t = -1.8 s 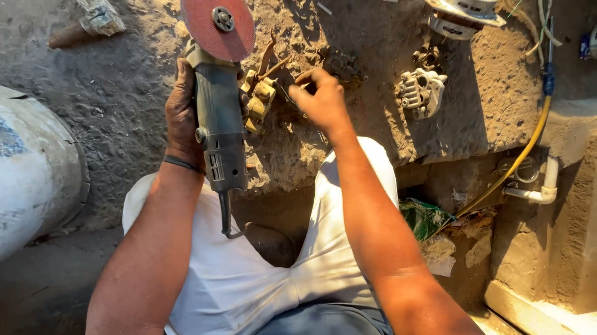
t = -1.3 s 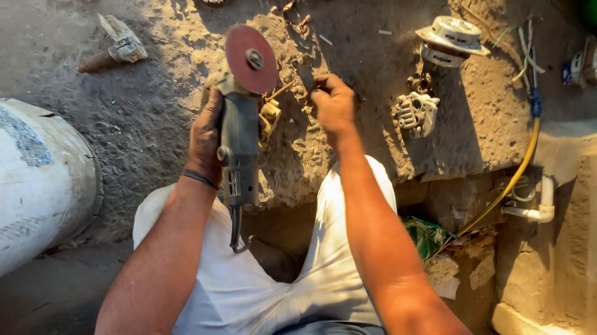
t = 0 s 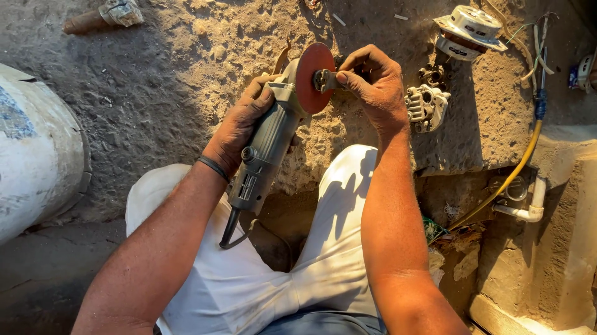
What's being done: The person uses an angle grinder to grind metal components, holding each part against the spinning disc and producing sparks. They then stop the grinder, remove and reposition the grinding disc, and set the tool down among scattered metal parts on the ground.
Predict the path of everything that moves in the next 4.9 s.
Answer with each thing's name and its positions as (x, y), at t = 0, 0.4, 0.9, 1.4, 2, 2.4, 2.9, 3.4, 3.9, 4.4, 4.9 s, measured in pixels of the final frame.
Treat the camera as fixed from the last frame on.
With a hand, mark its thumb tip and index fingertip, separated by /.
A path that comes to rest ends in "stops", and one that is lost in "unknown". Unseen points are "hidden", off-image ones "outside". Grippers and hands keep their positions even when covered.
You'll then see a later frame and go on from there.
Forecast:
angle grinder: (271, 140) (266, 137) (277, 122) (286, 114) (258, 95) (264, 116) (323, 191) (331, 196) (328, 178) (324, 172) (277, 126)
large red grinding disc: (315, 78) (311, 75) (304, 49) (309, 48) (295, 44) (284, 42) (377, 121) (385, 127) (388, 107) (366, 96) (291, 35)
flat metal spanner: (336, 80) (329, 78) (330, 53) (395, 44) outside outside stops
small metal lock nut: (320, 80) (315, 77) (311, 51) hidden hidden hidden (381, 123) (386, 128) (389, 108) (369, 97) (295, 33)
left hand: (267, 87)/(280, 79) (263, 85)/(277, 77) (280, 85)/(269, 55) (294, 86)/(288, 49) (265, 66)/(258, 57) (277, 89)/(270, 61) (345, 174)/(357, 130) (353, 178)/(357, 128) (349, 164)/(346, 117) (334, 139)/(338, 105) (255, 91)/(248, 53)
right hand: (338, 75)/(344, 70) (331, 70)/(341, 72) (330, 52)/(334, 57) (405, 21)/(380, 48) outside (310, 114)/(317, 102) (344, 200)/(306, 177) (349, 197)/(308, 180) (344, 170)/(313, 154) (347, 155)/(298, 160) (283, 141)/(278, 134)

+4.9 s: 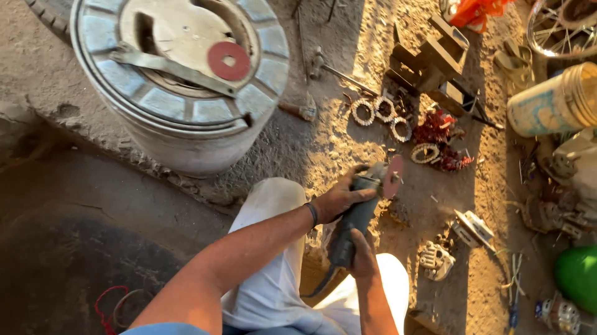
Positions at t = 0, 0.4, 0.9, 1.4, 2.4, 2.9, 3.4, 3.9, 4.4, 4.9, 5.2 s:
angle grinder: (356, 216) (322, 227) (333, 194) (332, 200) (332, 200) (331, 206) (336, 209) (332, 210) (314, 224) (331, 210) (330, 210)
large red grinding disc: (394, 177) (364, 159) (359, 162) (354, 169) (351, 171) (352, 172) (360, 188) (354, 190) (344, 172) (353, 191) (350, 185)
flat metal spanner: (174, 72) (174, 72) (179, 83) (384, 201) (366, 178) (375, 185) (389, 189) (385, 167) (346, 177) (383, 176) (367, 173)
small metal lock nut: (396, 177) (388, 173) (378, 169) (369, 165) (370, 168) (371, 172) (380, 187) (377, 186) (364, 171) (374, 190) (372, 185)
left hand: (369, 190)/(363, 172) (352, 168)/(354, 160) (345, 169)/(339, 158) (343, 172)/(344, 161) (348, 180)/(344, 163) (346, 174)/(349, 168) (354, 187)/(355, 175) (350, 186)/(351, 174) (337, 177)/(341, 168) (348, 185)/(350, 176) (346, 182)/(346, 174)
right hand: (353, 227)/(344, 223) (272, 142)/(289, 128) (207, 115)/(219, 87) (387, 203)/(380, 200) (374, 181)/(366, 200) (381, 179)/(383, 198) (412, 169)/(408, 177) (404, 137)/(399, 144) (334, 167)/(347, 175) (395, 183)/(392, 176) (403, 197)/(388, 206)

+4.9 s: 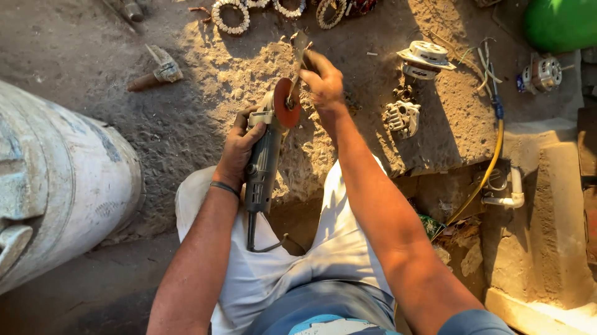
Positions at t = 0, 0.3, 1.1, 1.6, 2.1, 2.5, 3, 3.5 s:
angle grinder: (264, 156) (262, 157) (263, 156) (263, 156) (264, 166) (233, 137) (233, 144) (229, 140)
large red grinding disc: (286, 103) (280, 100) (285, 104) (286, 101) (99, 95) outside hidden hidden
flat metal spanner: (298, 73) (276, 85) (227, 46) stops
left hand: (260, 122)/(258, 106) (255, 120)/(253, 107) (262, 123)/(258, 109) (261, 122)/(261, 114) (244, 112)/(233, 101) (220, 116)/(192, 115) (226, 119)/(190, 116) (209, 119)/(168, 117)
right hand: (307, 78)/(300, 72) (321, 91)/(314, 110) (303, 100)/(303, 90) (300, 103)/(294, 105) (100, 118)/(90, 101) (265, 115)/(275, 122) (291, 144)/(300, 138) (285, 156)/(293, 150)

